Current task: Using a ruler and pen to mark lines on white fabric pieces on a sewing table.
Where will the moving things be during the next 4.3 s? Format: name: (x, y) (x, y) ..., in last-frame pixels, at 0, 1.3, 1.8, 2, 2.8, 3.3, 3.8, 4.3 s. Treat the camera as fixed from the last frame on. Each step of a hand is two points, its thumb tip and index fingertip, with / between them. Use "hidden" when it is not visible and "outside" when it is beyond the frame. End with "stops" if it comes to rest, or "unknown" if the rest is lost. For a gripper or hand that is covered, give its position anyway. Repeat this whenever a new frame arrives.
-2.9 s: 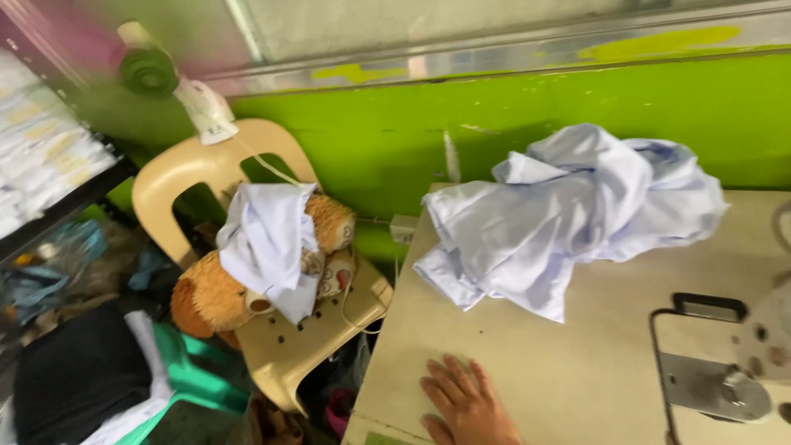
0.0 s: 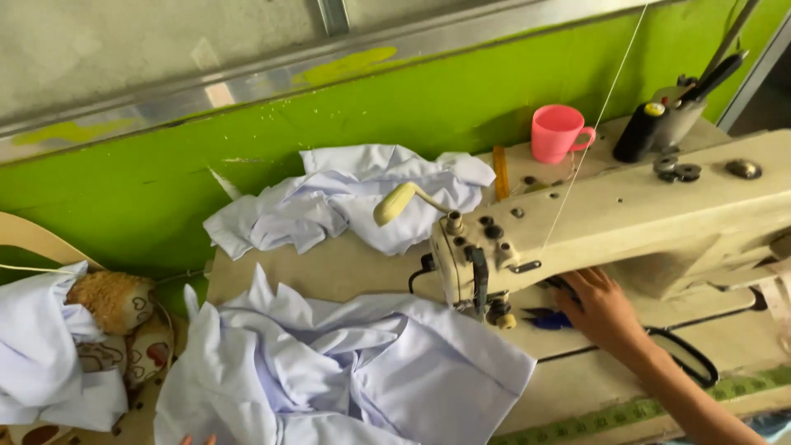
white collared shirt: (346, 368) (346, 368) (346, 368) (368, 386) (289, 326) (315, 375) (327, 375) (324, 390)
orange ruler: (501, 173) (501, 173) (463, 226) (445, 252) (339, 405) (398, 442) (398, 397) (322, 287)

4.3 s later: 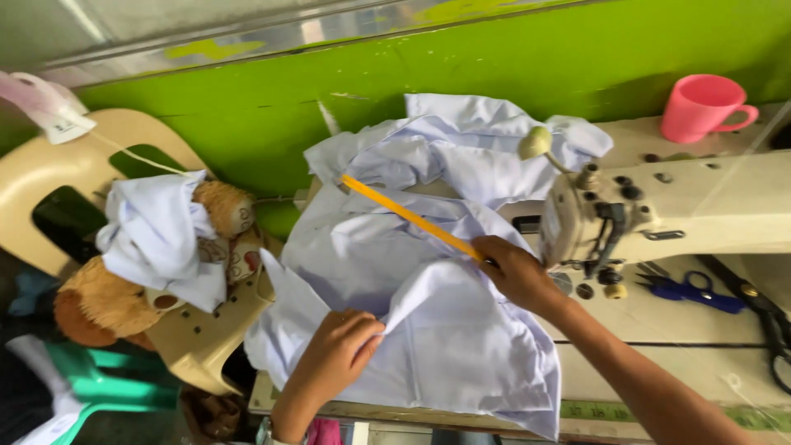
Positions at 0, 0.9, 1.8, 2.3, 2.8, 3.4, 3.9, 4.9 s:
white collared shirt: (414, 309) (409, 312) (399, 315) (400, 315) (420, 303) (401, 332) (400, 344) (408, 339)
orange ruler: (417, 220) (496, 293) (494, 332) (473, 306) (516, 269) (503, 319) (501, 338) (496, 374)
left hand: (377, 338)/(382, 336) (273, 291)/(267, 289) (292, 300)/(295, 286) (296, 288)/(297, 288) (334, 196)/(345, 195) (297, 325)/(291, 304) (268, 312)/(277, 313) (273, 316)/(264, 299)
right hand: (480, 263)/(470, 247) (566, 329)/(565, 320) (572, 342)/(555, 325) (546, 345)/(524, 306) (565, 316)/(570, 303) (561, 359)/(547, 327) unknown

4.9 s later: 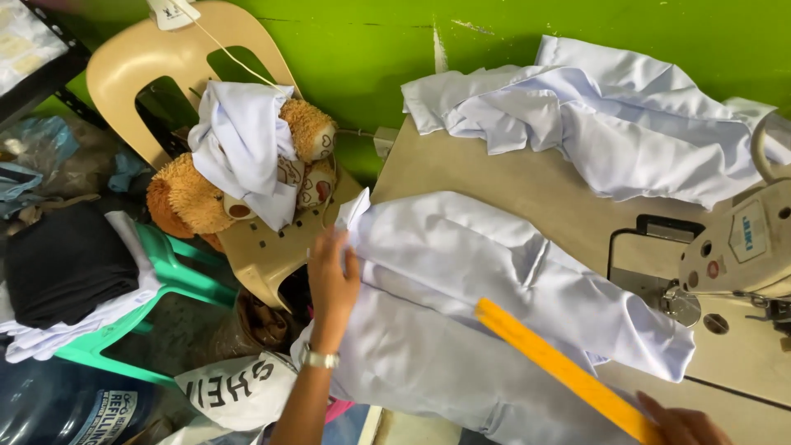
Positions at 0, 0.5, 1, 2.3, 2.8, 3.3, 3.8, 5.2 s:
white collared shirt: (494, 315) (500, 312) (501, 319) (510, 327) (505, 327) (502, 329) (504, 314) (508, 330)
orange ruler: (571, 373) (605, 322) (592, 341) (669, 261) (625, 273) (561, 279) (533, 278) (565, 354)
left hand: (355, 252)/(348, 233) (412, 292)/(395, 265) (386, 279)/(382, 258) (354, 245)/(345, 235) (348, 263)/(348, 241) (347, 261)/(342, 241) (361, 228)/(361, 209) (426, 327)/(412, 295)
right hand: (644, 414)/(648, 404) (673, 378)/(681, 345) (688, 390)/(671, 354) (703, 339)/(724, 359) (683, 345)/(704, 358) (658, 334)/(632, 297) (606, 314)/(596, 272) (660, 400)/(634, 349)

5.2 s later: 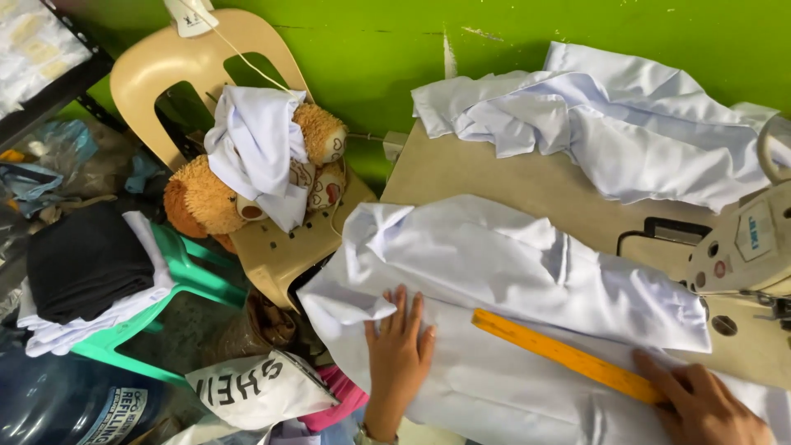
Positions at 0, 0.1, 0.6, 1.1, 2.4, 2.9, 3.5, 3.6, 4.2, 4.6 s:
orange ruler: (571, 358) (588, 362) (501, 353) (501, 363) (492, 349) (498, 361) stops
black pen: hidden hidden hidden hidden hidden hidden (628, 390) (641, 385) (782, 400) (619, 406)
left hand: (432, 327)/(419, 296) (440, 333)/(426, 301) (383, 321)/(391, 299) (391, 334)/(398, 312) (420, 361)/(413, 338) stops
right hand: (667, 404)/(640, 352) (688, 409)/(654, 358) (558, 395)/(545, 353) (564, 389)/(549, 360) (552, 383)/(556, 363) (594, 397)/(585, 349) (624, 398)/(619, 380) (640, 391)/(636, 374) (748, 396)/(765, 406) (615, 414)/(616, 381)

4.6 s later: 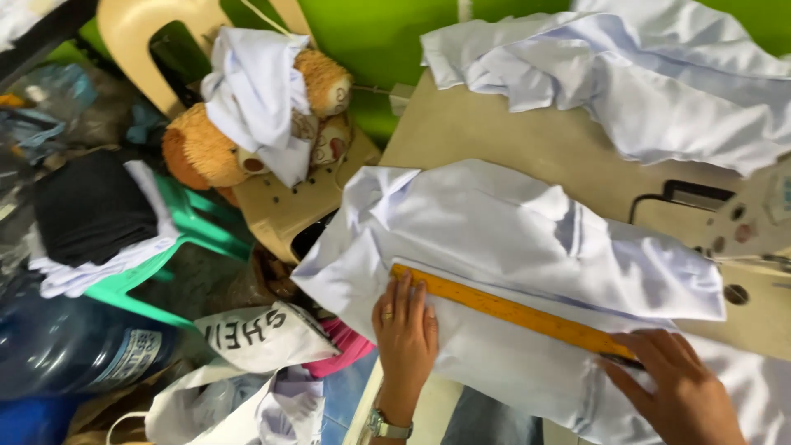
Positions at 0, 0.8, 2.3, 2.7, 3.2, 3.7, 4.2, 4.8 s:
black pen: (624, 361) (591, 329) (418, 245) (418, 245) (416, 247) (414, 246) (414, 246) (449, 215)
right hand: (619, 368)/(624, 337) (592, 348)/(580, 300) (392, 255)/(409, 259) (394, 255)/(410, 260) (392, 255)/(409, 259) (391, 257)/(407, 257) (391, 256)/(407, 257) (425, 209)/(432, 244)

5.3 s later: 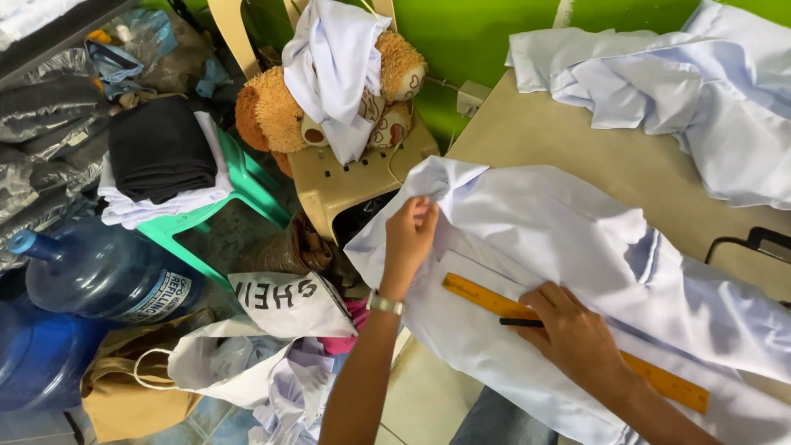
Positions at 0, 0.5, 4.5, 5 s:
white collared shirt: (575, 290) (590, 312) stops
black pen: (529, 323) outside hidden (727, 439)
left hand: (435, 209)/(431, 202) (453, 203)/(452, 207) (504, 265)/(490, 238) (497, 257)/(484, 231)
right hand: (518, 325)/(528, 303) outside unknown

